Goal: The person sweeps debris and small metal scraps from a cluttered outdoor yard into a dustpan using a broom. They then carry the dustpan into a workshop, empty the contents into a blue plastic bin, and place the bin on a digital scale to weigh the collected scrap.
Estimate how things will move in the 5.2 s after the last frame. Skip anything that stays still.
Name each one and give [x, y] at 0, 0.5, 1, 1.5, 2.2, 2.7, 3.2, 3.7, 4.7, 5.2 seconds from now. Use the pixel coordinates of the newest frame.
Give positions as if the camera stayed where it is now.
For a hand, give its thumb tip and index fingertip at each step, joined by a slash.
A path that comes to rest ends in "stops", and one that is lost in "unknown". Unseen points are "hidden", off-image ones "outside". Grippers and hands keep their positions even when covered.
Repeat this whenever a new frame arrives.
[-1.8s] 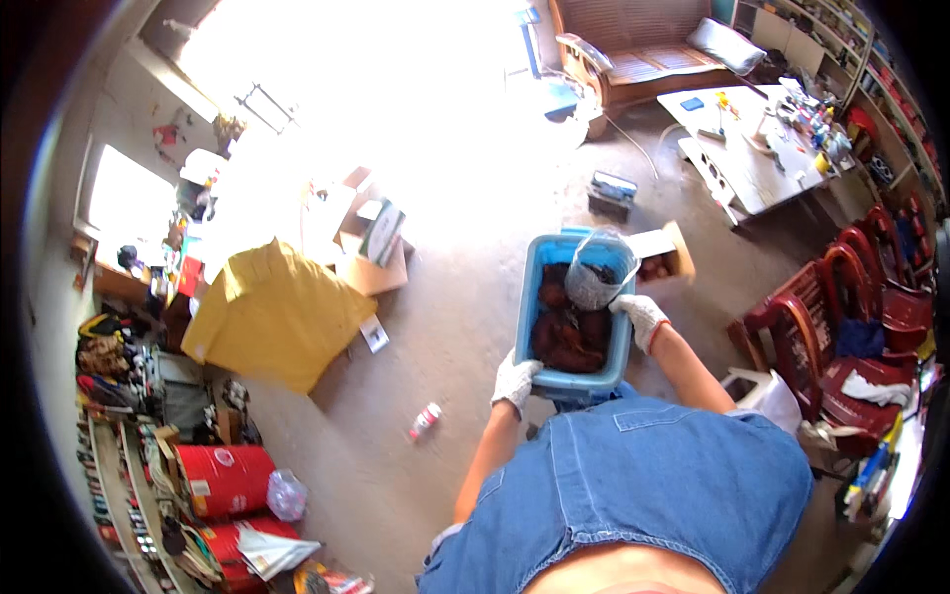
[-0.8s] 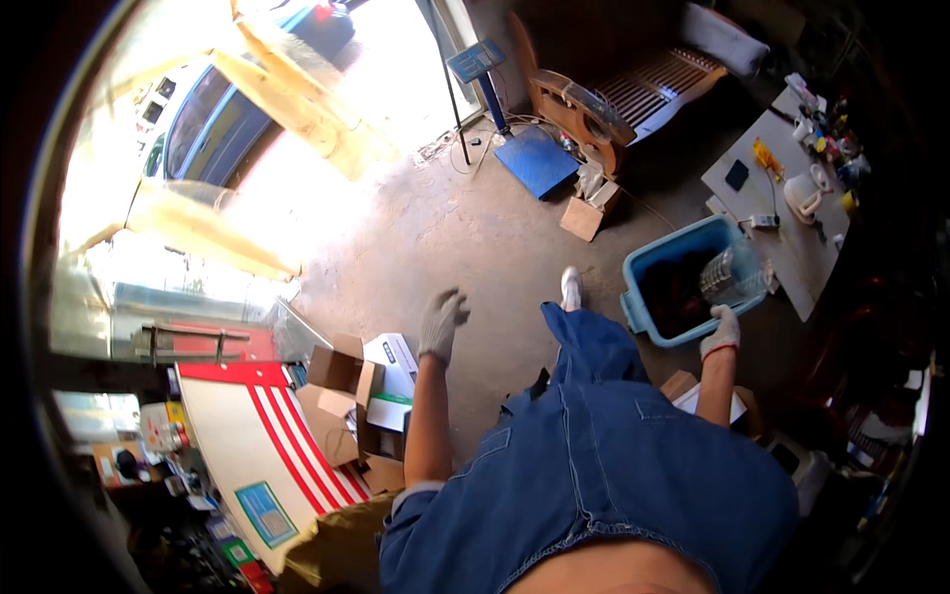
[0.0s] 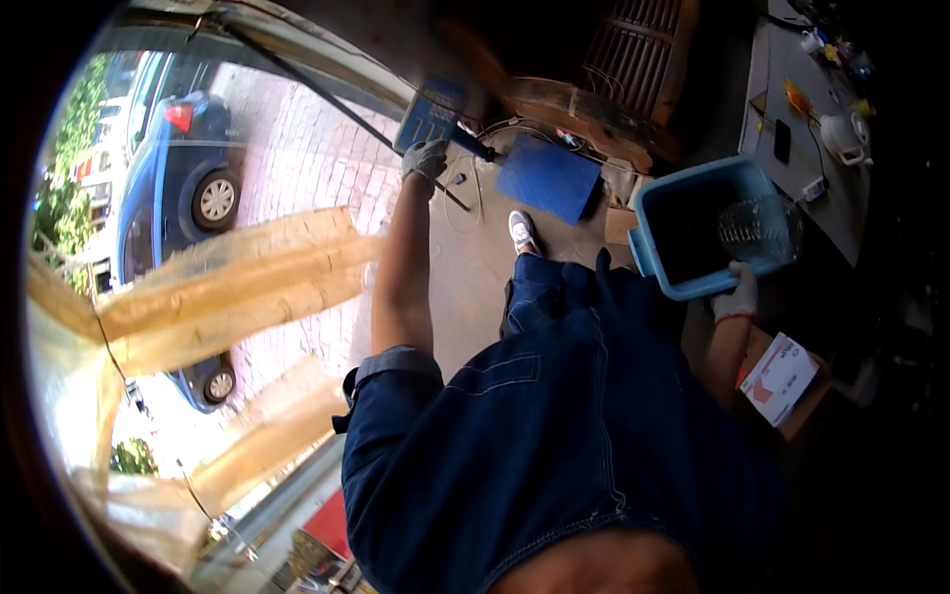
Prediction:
blue plastic bin of metal scrap: [710, 227] [665, 263] [650, 208] [628, 172] [641, 194] [636, 228] [609, 231] [600, 218] [606, 208] [577, 197]
thin dark red cable: hidden hidden [320, 65] [211, 206] [271, 131] [308, 95] stops
left hand: [443, 142]/[438, 141] [478, 91]/[478, 85] [289, 46]/[329, 24] [231, 206]/[228, 169] [337, 147]/[330, 154] [452, 93]/[448, 89] [454, 86]/[442, 95] [445, 94]/[445, 95] [507, 144]/[503, 142] [529, 124]/[532, 110]
right hand: [734, 269]/[734, 266] [686, 301]/[688, 297] [670, 244]/[676, 241] [655, 197]/[659, 198] [663, 223]/[668, 221] [650, 260]/[655, 257] [619, 259]/[624, 257] [612, 244]/[618, 243] [612, 230]/[619, 229] [605, 221]/[612, 221]

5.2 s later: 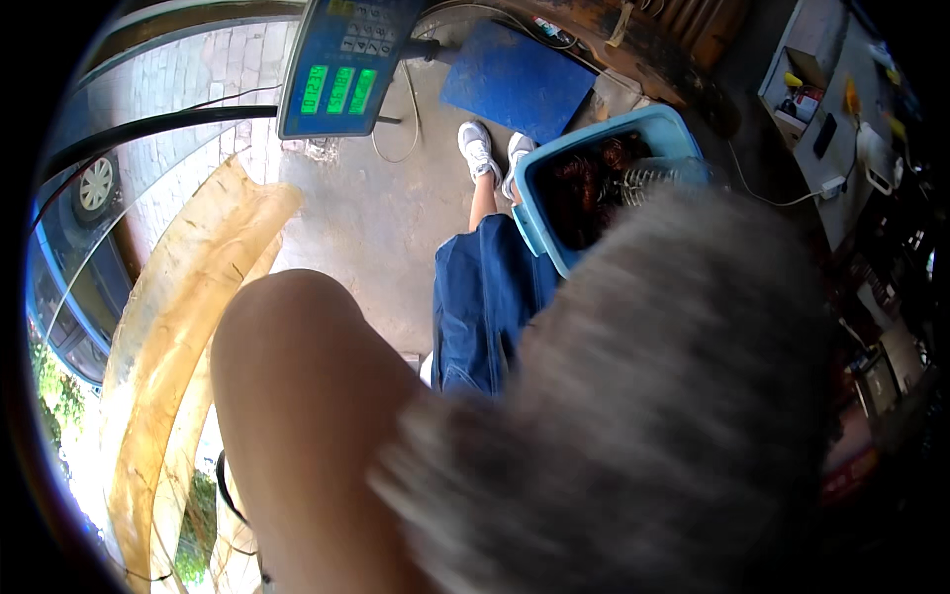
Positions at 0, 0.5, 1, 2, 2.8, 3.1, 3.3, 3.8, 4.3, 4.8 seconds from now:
blue plastic bin of metal scrap: [606, 186] [602, 199] [582, 216] [557, 207] [582, 168] [580, 156] [559, 134] [508, 92] [508, 79] [515, 77]
left hand: [664, 249]/[668, 187] [530, 174]/[509, 155] [532, 202]/[526, 186] [507, 188]/[498, 158] [433, 279]/[431, 283] [436, 266]/[436, 266] [438, 272]/[440, 273] [427, 289]/[429, 290] [427, 286]/[431, 286] [447, 250]/[448, 249]
right hand: [646, 245]/[652, 238] [640, 237]/[645, 222] [636, 238]/[635, 224] [616, 222]/[621, 211] [621, 198]/[625, 196] [607, 185]/[611, 182] [587, 160]/[592, 162] [542, 102]/[548, 99] [557, 77]/[555, 77] [608, 218]/[604, 216]

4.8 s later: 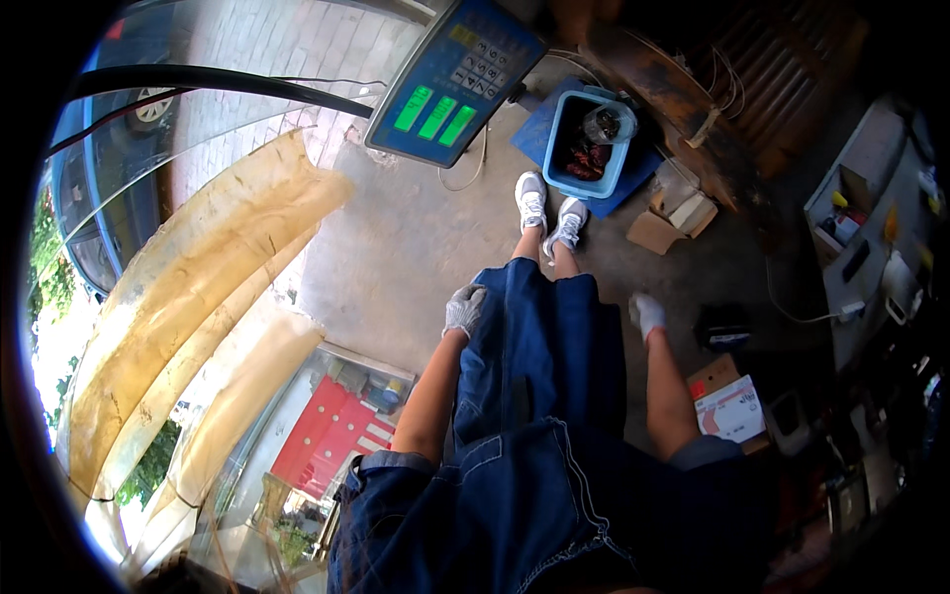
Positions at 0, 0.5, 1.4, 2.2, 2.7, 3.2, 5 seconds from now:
blue plastic bin of metal scrap: [589, 144] [589, 144] [591, 150] [588, 179] [635, 249] [652, 278] [650, 323]
left hand: [481, 292]/[481, 290] [481, 288]/[482, 287] [474, 270]/[477, 269] [502, 266]/[508, 267] [521, 267]/[523, 256] [483, 24]/outside [526, 29]/[504, 21]
right hand: [636, 298]/[632, 295] [640, 318]/[635, 314] [611, 167]/[616, 174] [616, 205]/[619, 207] [659, 269]/[664, 270] [649, 304]/[652, 308] [619, 343]/[619, 343]

